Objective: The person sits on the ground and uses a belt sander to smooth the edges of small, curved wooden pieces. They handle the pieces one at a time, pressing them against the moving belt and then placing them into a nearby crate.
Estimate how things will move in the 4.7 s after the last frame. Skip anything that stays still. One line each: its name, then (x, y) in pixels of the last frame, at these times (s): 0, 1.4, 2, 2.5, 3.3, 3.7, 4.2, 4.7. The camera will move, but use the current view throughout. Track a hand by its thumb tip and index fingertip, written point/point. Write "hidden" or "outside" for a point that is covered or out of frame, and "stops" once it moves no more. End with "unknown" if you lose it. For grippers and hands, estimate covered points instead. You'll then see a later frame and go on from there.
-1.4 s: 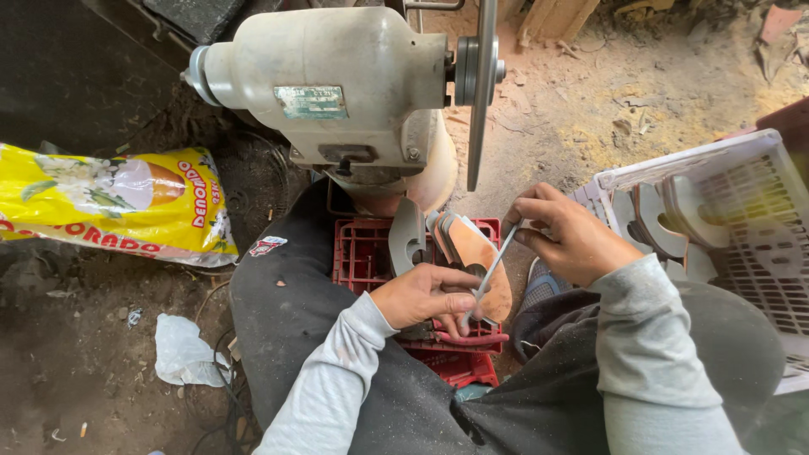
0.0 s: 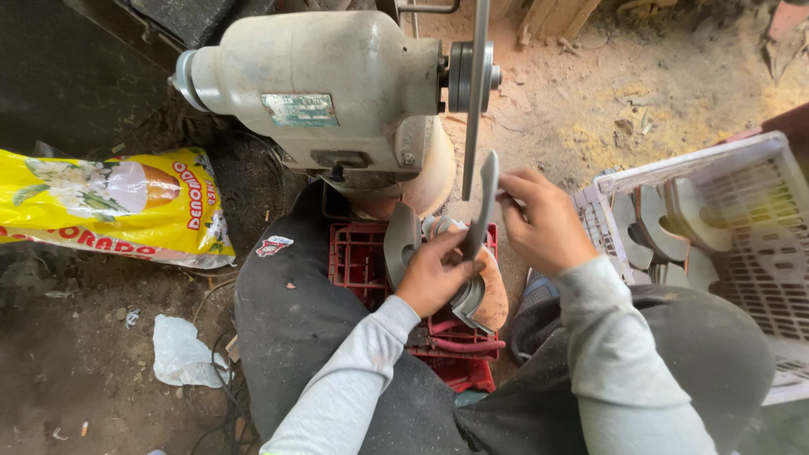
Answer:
gray curved wooden piece: (485, 209) (474, 196) (494, 244) (502, 233) (471, 211) (485, 211) (472, 208) (481, 217)
left hand: (482, 263)/(476, 233) (480, 220)/(484, 223) (517, 314)/(492, 285) (498, 293)/(479, 223) (482, 245)/(490, 233) (497, 271)/(485, 234) (482, 229)/(490, 227) (497, 283)/(480, 241)
right hand: (509, 202)/(494, 183) (498, 171)/(481, 140) (508, 279)/(495, 227) (526, 215)/(518, 189) (505, 205)/(478, 170) (515, 196)/(494, 189) (496, 179)/(478, 161) (512, 201)/(494, 196)

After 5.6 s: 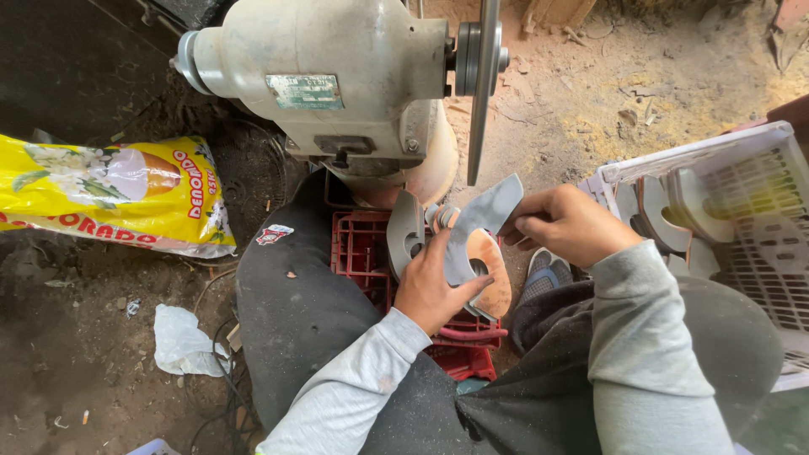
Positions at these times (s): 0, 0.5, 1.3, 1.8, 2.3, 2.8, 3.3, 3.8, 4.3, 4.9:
gray curved wooden piece: (479, 216) (492, 165) (476, 223) (475, 181) (478, 291) (513, 227) (504, 159) (506, 171) (533, 197) (508, 158)
left hand: (488, 279)/(450, 228) (495, 212)/(502, 206) (506, 281)/(485, 240) (493, 222)/(498, 215) (474, 289)/(466, 229) (526, 268)/(500, 234) (491, 217)/(499, 209) (490, 228)/(492, 233) (488, 263)/(476, 226) (490, 220)/(494, 224)
right hand: (524, 223)/(506, 227) (508, 161)/(491, 144) (529, 210)/(506, 207) (506, 170)/(485, 151) (525, 224)/(508, 213) (510, 212)/(530, 200) (507, 170)/(492, 136) (510, 181)/(490, 145) (540, 203)/(520, 187) (506, 179)/(486, 137)

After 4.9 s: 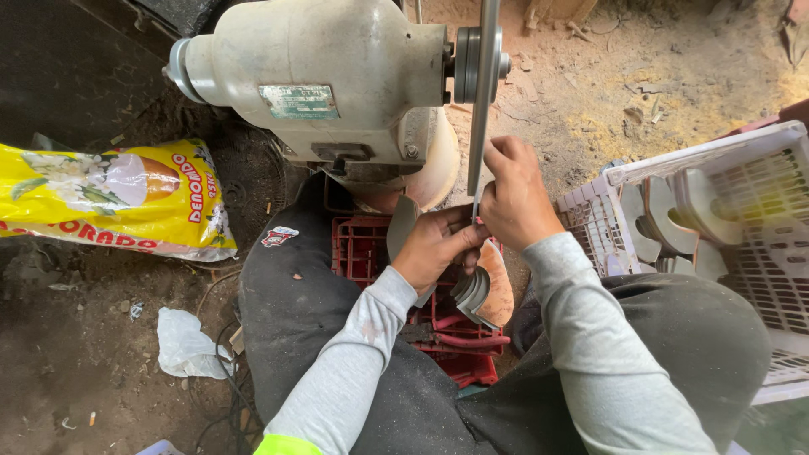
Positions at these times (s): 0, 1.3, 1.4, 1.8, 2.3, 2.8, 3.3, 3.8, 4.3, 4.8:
gray curved wooden piece: (477, 197) (486, 257) (483, 255) (519, 283) stops
gray curved wooden piece: (399, 231) (402, 247) (400, 246) (396, 247) (408, 307) (398, 301) (489, 312) (516, 236) (505, 202) (506, 239)
left hand: (486, 228)/(490, 231) (450, 231)/(442, 216) (448, 233)/(439, 216) (410, 231)/(390, 198) (409, 310)/(393, 286) (402, 305)/(385, 278) (484, 356)/(477, 304) (503, 302)/(497, 259) (512, 239)/(516, 220) (493, 293)/(485, 257)
right hand: (502, 185)/(481, 143) (503, 261)/(499, 242) (499, 263)/(497, 242) (500, 256)/(500, 232) (500, 343)/(506, 319) (507, 332)/(528, 304) (510, 270)/(508, 261) (539, 193)/(523, 194) (525, 166)/(509, 135) (537, 226)/(510, 212)

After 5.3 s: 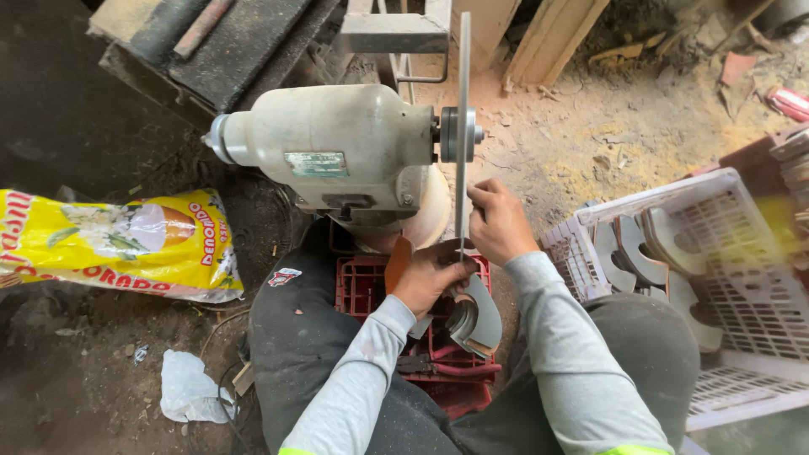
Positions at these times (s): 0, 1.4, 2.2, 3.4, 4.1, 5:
gray curved wooden piece: (463, 236) (461, 256) (460, 240) (461, 244) (461, 265) (462, 252)
left hand: (472, 268)/(474, 255) (470, 301)/(473, 287) (469, 268)/(468, 268) (470, 274)/(474, 263) (467, 313)/(460, 282) (468, 304)/(455, 270)
right hand: (478, 206)/(463, 185) (477, 247)/(462, 225) (476, 228)/(458, 191) (483, 222)/(467, 205) (500, 255)/(476, 254) (497, 251)/(478, 247)

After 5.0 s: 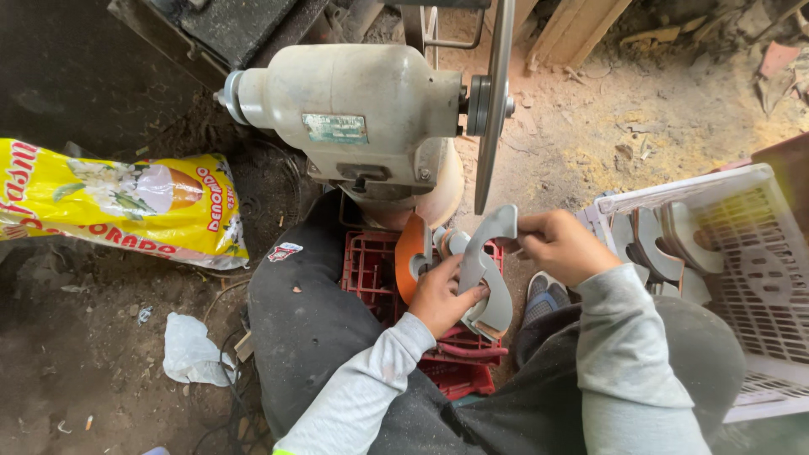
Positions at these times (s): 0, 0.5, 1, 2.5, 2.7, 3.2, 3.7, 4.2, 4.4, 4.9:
gray curved wooden piece: (483, 240) (475, 233) (480, 232) (486, 284) (518, 254) (496, 212) (483, 246) (503, 283) stops
left hand: (486, 294)/(474, 259) (481, 272)/(488, 266) (494, 272)/(493, 253) (458, 294)/(452, 247) (491, 297)/(466, 245) (497, 254)/(499, 241) (484, 295)/(482, 270) (481, 330)/(464, 294) (424, 275)/(412, 244) (417, 262)/(400, 233)
right hand: (521, 241)/(501, 236) (498, 222)/(483, 207) (513, 217)/(495, 203) (506, 279)/(503, 265) (526, 251)/(534, 242) (503, 197)/(494, 175) (505, 246)/(484, 217) (508, 259)/(503, 245) (502, 263)/(493, 246) (495, 265)/(493, 248)

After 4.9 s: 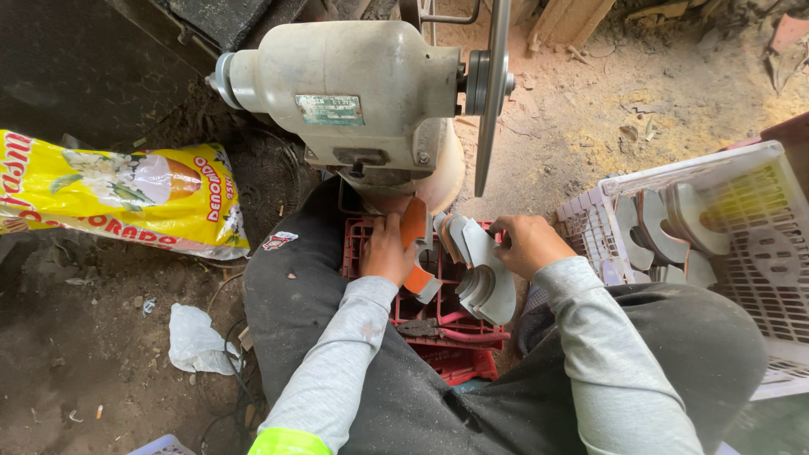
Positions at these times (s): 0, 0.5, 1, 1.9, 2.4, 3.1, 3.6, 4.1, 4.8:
orange curved wooden piece: (411, 240) (406, 243) (405, 271) (521, 257) (493, 191) (485, 199) (494, 212) (483, 192) (487, 187)
left hand: (416, 247)/(398, 218) (408, 247)/(390, 219) (410, 265)/(391, 252) (492, 328)/(517, 304) (491, 238)/(498, 234) (484, 241)/(488, 247) (487, 267)/(486, 242) (487, 228)/(493, 226) (490, 239)/(490, 226)
right hand: (495, 249)/(493, 232) (476, 250)/(481, 228) (424, 329)/(410, 294) (539, 223)/(523, 222) (499, 184)/(497, 151) (506, 188)/(485, 154) (512, 203)/(502, 186) (499, 171)/(485, 142) (503, 184)/(492, 154)

